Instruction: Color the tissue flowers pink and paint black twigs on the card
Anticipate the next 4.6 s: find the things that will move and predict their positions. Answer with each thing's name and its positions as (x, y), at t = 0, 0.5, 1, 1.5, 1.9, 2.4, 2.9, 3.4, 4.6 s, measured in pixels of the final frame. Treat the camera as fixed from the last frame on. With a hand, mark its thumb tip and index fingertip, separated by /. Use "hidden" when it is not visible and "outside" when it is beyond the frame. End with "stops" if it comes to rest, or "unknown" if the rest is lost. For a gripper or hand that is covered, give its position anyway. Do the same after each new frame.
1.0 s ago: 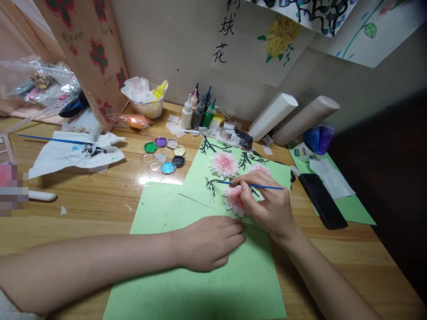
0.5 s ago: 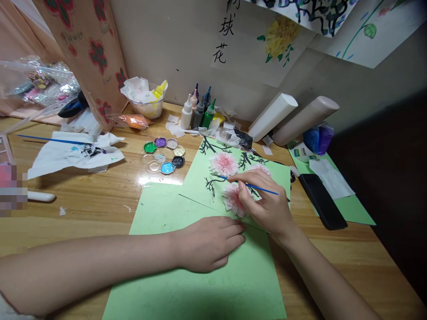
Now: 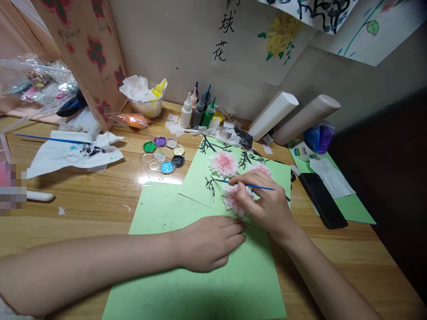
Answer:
thin blue paintbrush: (244, 184) (245, 183) (242, 175) (194, 155) (192, 155) (250, 174) (245, 177) stops
right hand: (238, 185)/(230, 185) (238, 184)/(229, 183) (237, 177)/(226, 172) (190, 157)/(183, 157) (189, 156)/(182, 158) (246, 174)/(240, 177) (239, 178)/(233, 180) stops

